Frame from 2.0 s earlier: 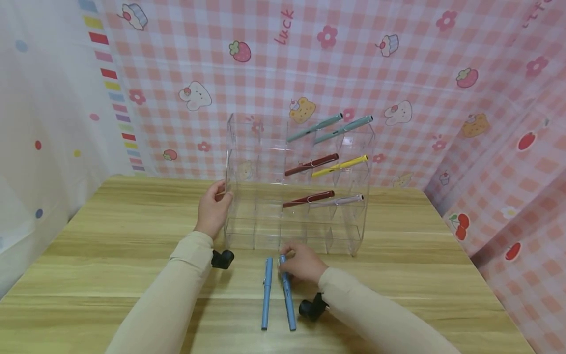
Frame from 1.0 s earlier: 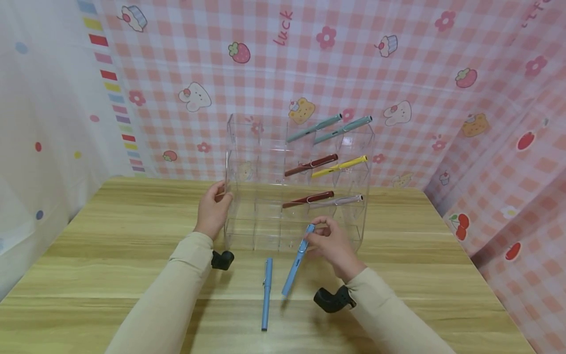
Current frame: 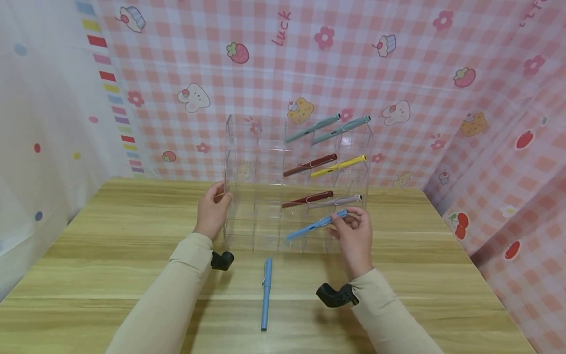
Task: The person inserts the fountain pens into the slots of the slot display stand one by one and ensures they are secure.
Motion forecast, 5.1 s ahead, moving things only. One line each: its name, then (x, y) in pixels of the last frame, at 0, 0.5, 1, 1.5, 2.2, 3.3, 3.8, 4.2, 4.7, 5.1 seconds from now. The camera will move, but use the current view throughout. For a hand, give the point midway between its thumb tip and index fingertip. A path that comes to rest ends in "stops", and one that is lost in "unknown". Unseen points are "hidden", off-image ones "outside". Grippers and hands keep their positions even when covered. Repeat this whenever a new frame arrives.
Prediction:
light blue fountain pen: (317, 225) (315, 223) (310, 226) (306, 230) stops
right hand: (336, 210) (332, 213) (325, 218) (321, 222) (318, 227) (322, 233) (310, 249) (294, 253) (274, 258) (267, 259)

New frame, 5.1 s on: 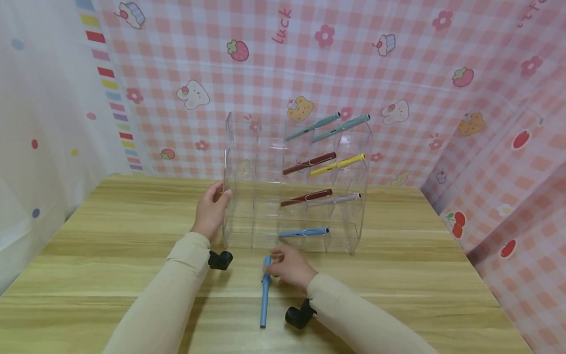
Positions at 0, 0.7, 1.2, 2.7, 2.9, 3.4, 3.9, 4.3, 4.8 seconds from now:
light blue fountain pen: (265, 291) (265, 291) (265, 291) (289, 276) (298, 267) (329, 250) (350, 236) (358, 226) (354, 225)
right hand: (266, 257) (263, 258) (265, 260) (294, 238) (306, 232) (342, 221) (366, 215) (377, 211) (371, 216)

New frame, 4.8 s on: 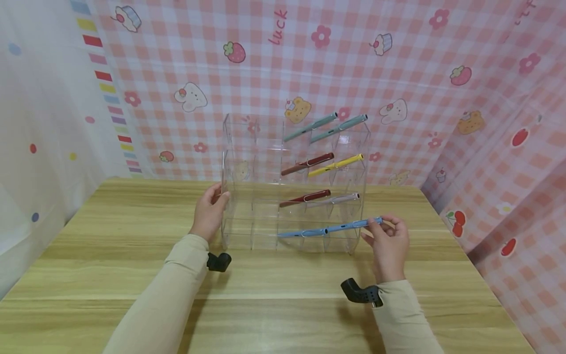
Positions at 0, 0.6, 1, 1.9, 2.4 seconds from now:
light blue fountain pen: (353, 225) (341, 228) (334, 230) (330, 233) (329, 234)
right hand: (370, 216) (355, 220) (347, 223) (343, 227) (343, 229)

